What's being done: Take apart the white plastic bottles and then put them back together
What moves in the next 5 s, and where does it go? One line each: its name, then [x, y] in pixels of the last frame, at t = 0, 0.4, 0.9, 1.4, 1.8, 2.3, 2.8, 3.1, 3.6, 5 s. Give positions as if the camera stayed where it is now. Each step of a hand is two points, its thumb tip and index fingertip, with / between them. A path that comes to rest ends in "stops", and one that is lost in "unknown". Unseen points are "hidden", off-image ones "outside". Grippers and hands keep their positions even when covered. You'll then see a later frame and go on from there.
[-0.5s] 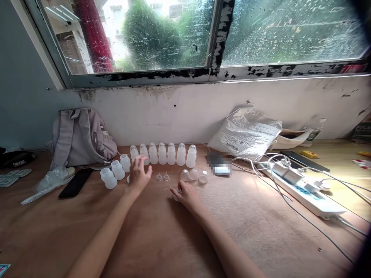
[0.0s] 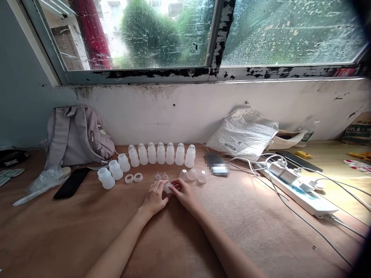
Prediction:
white screw ring: [168, 188] [166, 190] [168, 191] [165, 189] [147, 175] stops
clear bottle nipple: [170, 187] [169, 189] [171, 190] [171, 190] [176, 183] [171, 177] stops
white plastic bottle: [134, 158] [134, 158] [134, 158] [134, 158] [134, 158] [134, 158] [134, 158] [134, 158] [135, 160] [132, 180]
left hand: [168, 195]/[170, 182] [166, 194]/[170, 184] [168, 195]/[171, 185] [164, 194]/[167, 183] [149, 178]/[146, 171] [149, 179]/[145, 170] [153, 181]/[152, 174] [152, 181]/[151, 174] [135, 151]/[134, 144] [137, 183]/[126, 173]
right hand: [171, 186]/[171, 184] [171, 190]/[170, 187] [173, 191]/[171, 188] [173, 194]/[169, 190] [178, 187]/[174, 182] [174, 179]/[171, 174] [175, 179]/[172, 172] [176, 177]/[174, 170] [181, 187]/[175, 183] [185, 185]/[181, 180]

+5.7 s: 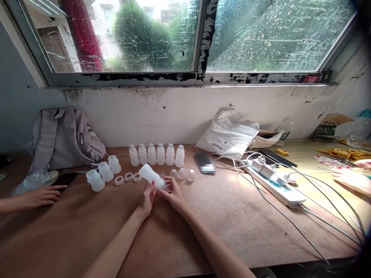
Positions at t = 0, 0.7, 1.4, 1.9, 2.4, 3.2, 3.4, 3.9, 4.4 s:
white plastic bottle: [149, 175] [160, 191] [166, 195] [155, 184] [162, 190] [158, 198] stops
clear bottle cap: [165, 185] [174, 184] [184, 185] [177, 180] hidden hidden hidden hidden hidden
white screw ring: [160, 183] [171, 185] [177, 188] [162, 174] [170, 182] [170, 184] stops
clear bottle nipple: hidden hidden [181, 185] [164, 170] [168, 173] [174, 180] stops
left hand: [153, 180]/[158, 176] [165, 193]/[163, 187] [167, 203]/[168, 191] [158, 188]/[154, 177] [164, 196]/[162, 182] [157, 189]/[166, 193] stops

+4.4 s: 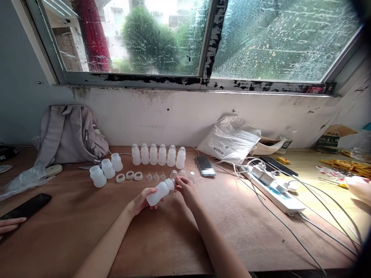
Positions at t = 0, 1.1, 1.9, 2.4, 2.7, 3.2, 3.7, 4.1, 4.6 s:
white plastic bottle: [157, 195] [159, 195] [160, 196] [151, 181] [151, 182] [127, 156] stops
white screw ring: [169, 185] [173, 183] [174, 179] [171, 185] [170, 186] [162, 195] [161, 194] stops
clear bottle nipple: [174, 181] [177, 180] [178, 175] [174, 180] [174, 181] [163, 190] stops
left hand: [157, 188]/[164, 193] [159, 186]/[166, 193] [161, 191]/[167, 194] [156, 187]/[149, 173] [155, 177]/[153, 169] [130, 151]/[127, 147] [128, 153]/[126, 150] [146, 177]/[149, 171] [156, 200]/[161, 185]
right hand: [176, 177]/[175, 180] [179, 176]/[177, 176] [183, 175]/[180, 172] [177, 178]/[175, 176] [176, 179]/[174, 178] [163, 187]/[162, 188] [160, 196]/[159, 189] [159, 192]/[163, 194] [158, 192]/[165, 193]

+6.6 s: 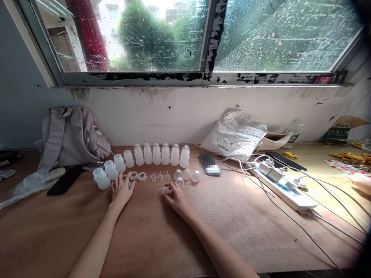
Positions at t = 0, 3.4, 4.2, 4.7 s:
clear bottle nipple: [166, 190] [154, 184] stops
white plastic bottle: [139, 157] [164, 189] [172, 213] [172, 211]
clear bottle cap: [138, 148] [172, 181] [184, 192] [189, 186]
white screw ring: [139, 151] [169, 183] [180, 198] [182, 195]
left hand: [133, 182]/[131, 173] [170, 192]/[162, 176] [182, 209]/[183, 207] [178, 207]/[183, 206]
right hand: [166, 194]/[164, 188] [187, 177]/[184, 178] [188, 178]/[189, 189] [195, 175]/[192, 183]

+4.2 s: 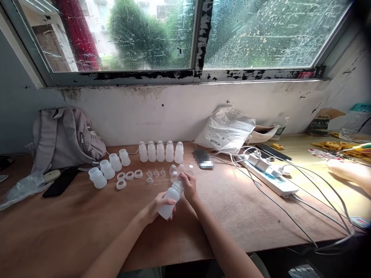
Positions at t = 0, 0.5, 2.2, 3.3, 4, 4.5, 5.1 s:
white plastic bottle: [168, 205] [167, 204] [166, 190] [157, 200] [160, 198] [159, 185] [143, 186]
clear bottle cap: [178, 185] [184, 180] hidden hidden hidden hidden hidden
white screw ring: [175, 191] [176, 188] [171, 182] [165, 181] [170, 178] [169, 179] [169, 184]
clear bottle nipple: hidden [180, 184] hidden [168, 176] [174, 174] [173, 177] [173, 182]
left hand: [176, 201]/[177, 199] [173, 199]/[178, 198] [169, 196]/[165, 182] [157, 188]/[170, 188] [160, 184]/[168, 186] [163, 186]/[154, 172] [146, 184]/[146, 170]
right hand: [182, 173]/[184, 183] [189, 169]/[186, 177] [172, 177]/[170, 178] [176, 172]/[171, 174] [178, 173]/[174, 171] [176, 174]/[173, 173] [172, 177]/[171, 178]

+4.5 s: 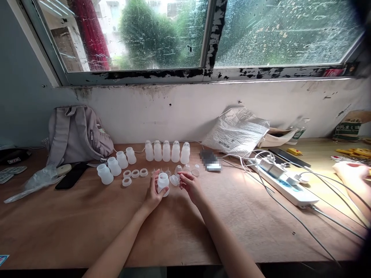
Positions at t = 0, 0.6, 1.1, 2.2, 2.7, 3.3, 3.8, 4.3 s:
white plastic bottle: [163, 185] [147, 185] [139, 153] stops
white screw ring: [174, 180] [174, 185] [174, 188] [170, 191] [166, 191] [159, 189] [160, 187] [145, 186]
clear bottle nipple: [178, 178] [178, 183] [177, 184] [172, 188] [169, 190] [162, 189] [167, 187] [163, 184]
left hand: [167, 186]/[159, 171] [151, 183]/[151, 169] [141, 153]/[139, 146] [143, 154]/[140, 145] [167, 198]/[171, 186] [161, 196]/[163, 186] [161, 194]/[163, 183] [148, 187]/[146, 182]
right hand: [182, 175]/[178, 173] [177, 178]/[176, 178] [174, 180]/[174, 182] [169, 189]/[173, 190] [164, 192]/[171, 192] [164, 190]/[171, 191] [169, 184]/[168, 185] [167, 183]/[165, 183]

